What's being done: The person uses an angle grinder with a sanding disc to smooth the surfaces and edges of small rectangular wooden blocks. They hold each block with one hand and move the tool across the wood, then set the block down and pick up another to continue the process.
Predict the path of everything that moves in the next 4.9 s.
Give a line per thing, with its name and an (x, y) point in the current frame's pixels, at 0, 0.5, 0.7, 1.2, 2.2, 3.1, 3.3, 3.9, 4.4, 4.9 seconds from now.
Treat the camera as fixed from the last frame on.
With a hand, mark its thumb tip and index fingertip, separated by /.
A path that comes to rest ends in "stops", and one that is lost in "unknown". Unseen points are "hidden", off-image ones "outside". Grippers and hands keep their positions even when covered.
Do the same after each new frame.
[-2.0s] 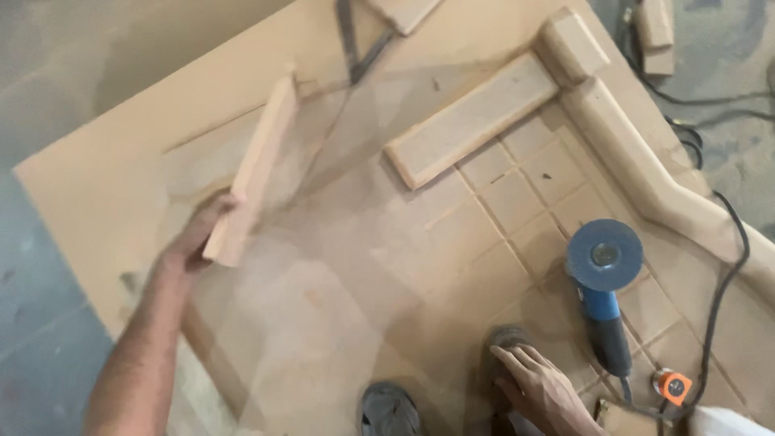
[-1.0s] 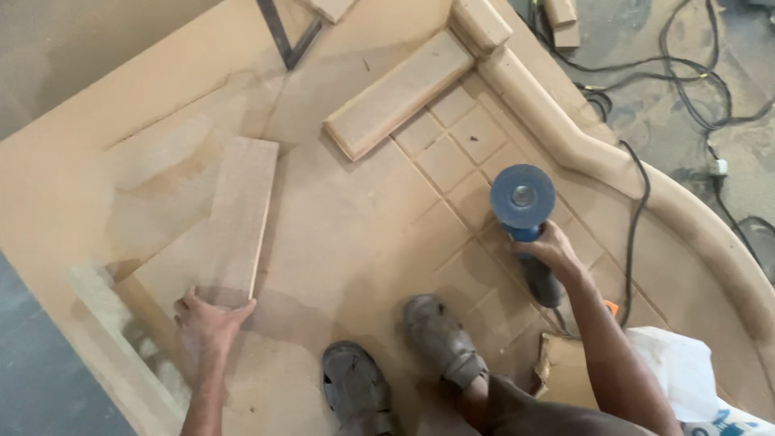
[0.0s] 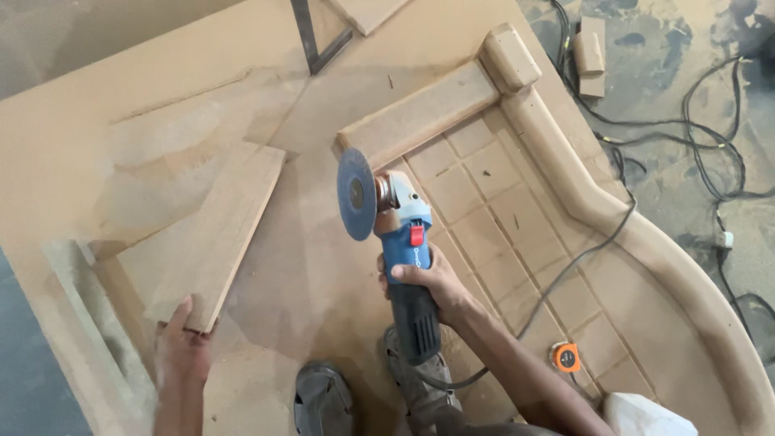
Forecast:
rectangular wooden block: (220, 236) (211, 306) (217, 268) (211, 270) (191, 266) (194, 272) (204, 269) (192, 254) (198, 266) (194, 259)
blue angle grinder with sanding disc: (406, 254) (370, 197) (324, 202) (308, 257) (238, 315) (297, 212) (328, 179) (149, 377) (237, 266) (315, 174)
left hand: (186, 305)/(178, 294) (154, 374)/(150, 356) (134, 340)/(143, 322) (176, 334)/(171, 322) (100, 313)/(129, 336) (116, 321)/(131, 347) (114, 321)/(131, 347) (119, 313)/(130, 336) (131, 320)/(135, 345) (122, 314)/(129, 338)
right hand: (396, 269)/(385, 251) (378, 207)/(355, 170) (355, 173)/(326, 186) (343, 201)/(308, 225) (276, 314)/(258, 243) (308, 219)/(300, 164) (330, 188)/(335, 137) (225, 359)/(200, 291) (273, 268)/(256, 209) (316, 185)/(319, 131)

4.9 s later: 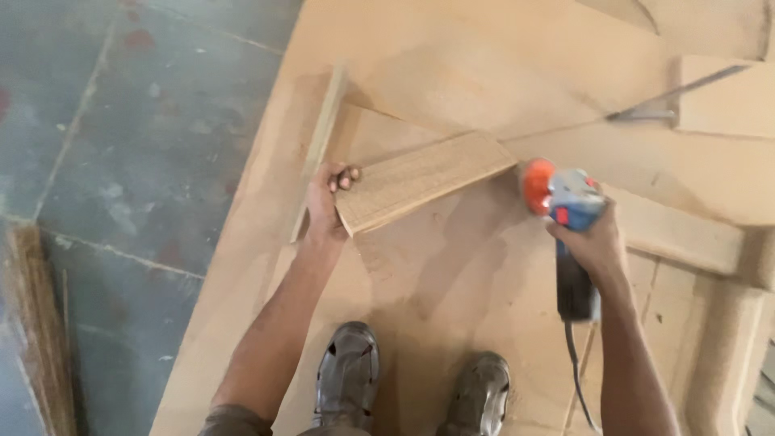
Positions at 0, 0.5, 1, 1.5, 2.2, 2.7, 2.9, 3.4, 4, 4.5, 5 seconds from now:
rectangular wooden block: (424, 182) (429, 204) (434, 197) (412, 219) (435, 201) (439, 197) (429, 201) (436, 212) (445, 198) (437, 199) (436, 206)
blue angle grinder with sanding disc: (575, 224) (521, 276) (427, 287) (520, 255) (506, 285) (448, 282) (490, 262) (593, 243) (449, 288) (497, 265) (592, 241)
left hand: (342, 164)/(329, 185) (344, 178)/(333, 203) (347, 186)/(334, 204) (343, 199)/(326, 215) (352, 182)/(340, 199) (357, 181)/(346, 196) (355, 186)/(341, 203) (357, 195)/(343, 211) (363, 183)/(351, 199) (362, 185)/(348, 200) (356, 188)/(340, 205)
right hand: (550, 224)/(597, 192) (490, 288)/(539, 226) (415, 307)/(442, 237) (506, 266)/(544, 211) (482, 301)/(524, 236) (436, 299)/(465, 233) (472, 278)/(507, 221) (568, 246)/(617, 215) (433, 307)/(464, 242) (481, 279)/(516, 225) (568, 245)/(613, 215)

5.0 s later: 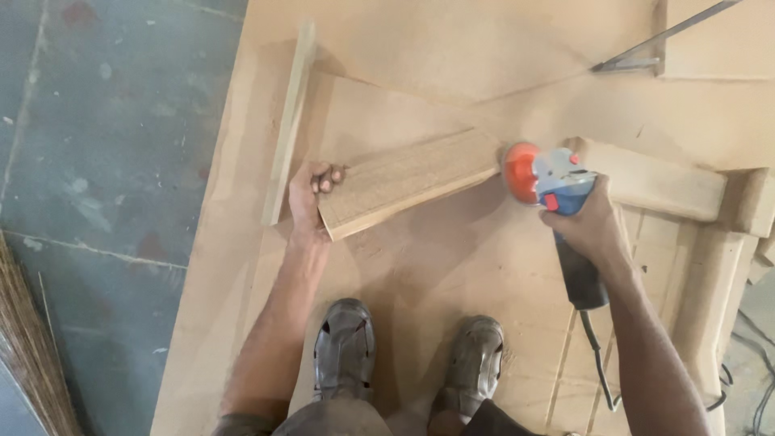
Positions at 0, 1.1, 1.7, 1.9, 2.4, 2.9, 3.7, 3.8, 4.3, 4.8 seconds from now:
rectangular wooden block: (409, 182) (430, 154) (426, 152) (417, 148) (423, 160) (410, 176) (424, 161) (425, 161) (430, 154) (426, 167)
blue angle grinder with sanding disc: (567, 206) (457, 229) (589, 179) (566, 203) (412, 247) (514, 211) (523, 241) (484, 245) (422, 248) (501, 215)
left hand: (324, 167)/(309, 187) (342, 140)/(331, 157) (334, 142)/(320, 161) (328, 142)/(314, 159) (328, 146)/(317, 163) (328, 156)/(313, 172) (333, 141)/(320, 160) (337, 139)/(324, 155) (340, 141)/(330, 157) (339, 149)/(325, 164)
right hand: (543, 212)/(586, 179) (446, 246)/(475, 186) (557, 184)/(610, 150) (538, 213)/(588, 167) (398, 269)/(425, 198) (499, 223)/(536, 172) (494, 254)/(539, 199) (461, 265)/(507, 202) (411, 265)/(440, 200) (487, 229)/(525, 178)

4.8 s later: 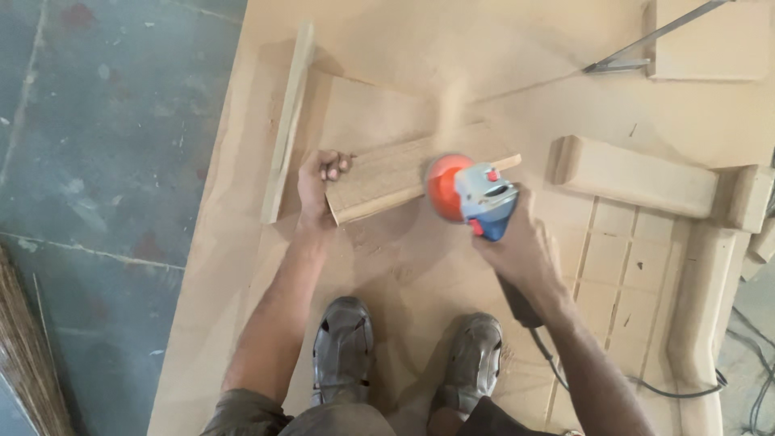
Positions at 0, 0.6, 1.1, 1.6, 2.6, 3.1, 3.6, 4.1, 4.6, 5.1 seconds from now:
rectangular wooden block: (418, 172) (409, 173) (388, 169) (386, 151) (383, 164) (388, 155) (383, 149) (385, 152) (386, 152) (392, 154)
blue angle grinder with sanding disc: (492, 218) (566, 190) (487, 220) (401, 235) (529, 163) (515, 205) (393, 241) (439, 210) (531, 155) (542, 204)
left hand: (332, 155)/(319, 170) (320, 163)/(308, 177) (293, 160)/(282, 182) (296, 149)/(289, 165) (299, 160)/(287, 180) (298, 147)/(286, 166) (295, 149)/(290, 166) (301, 153)/(296, 170) (302, 153)/(294, 172) (300, 149)/(290, 168)
right hand: (478, 232)/(514, 182) (545, 197)/(588, 162) (464, 235)/(501, 173) (387, 253)/(408, 182) (509, 173)/(551, 131) (491, 218)/(530, 164) (381, 263)/(399, 189) (423, 227)/(449, 168) (512, 166)/(552, 126) (516, 212)/(559, 171)

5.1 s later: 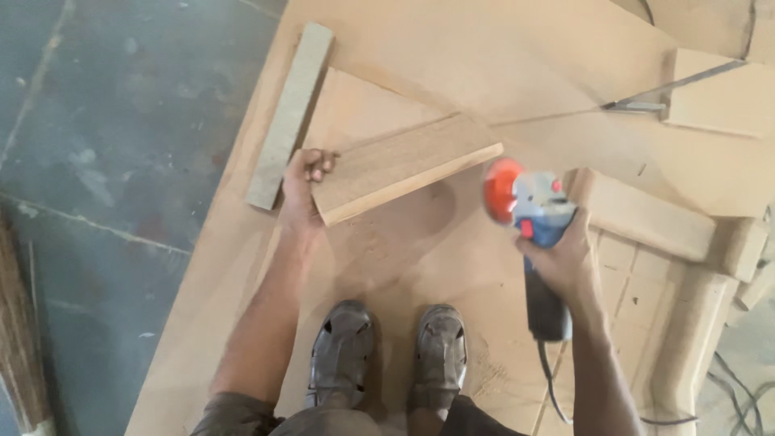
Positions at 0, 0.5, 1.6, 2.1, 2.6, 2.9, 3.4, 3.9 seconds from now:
blue angle grinder with sanding disc: (544, 233) (415, 251) (547, 188) (519, 248) (521, 263) (487, 277) (411, 267) (427, 266)
left hand: (318, 153)/(306, 171) (310, 155)/(302, 169) (311, 165)/(303, 184) (319, 152)/(316, 176) (336, 164)/(327, 148) (338, 175)/(332, 154) (334, 179)/(325, 165) (333, 180)/(324, 167)
right hand: (518, 238)/(563, 204) (399, 268)/(428, 204) (527, 195)/(572, 165) (493, 254)/(532, 217) (494, 267)/(536, 233) (458, 285)/(504, 229) (395, 284)/(427, 219) (409, 281)/(445, 219)

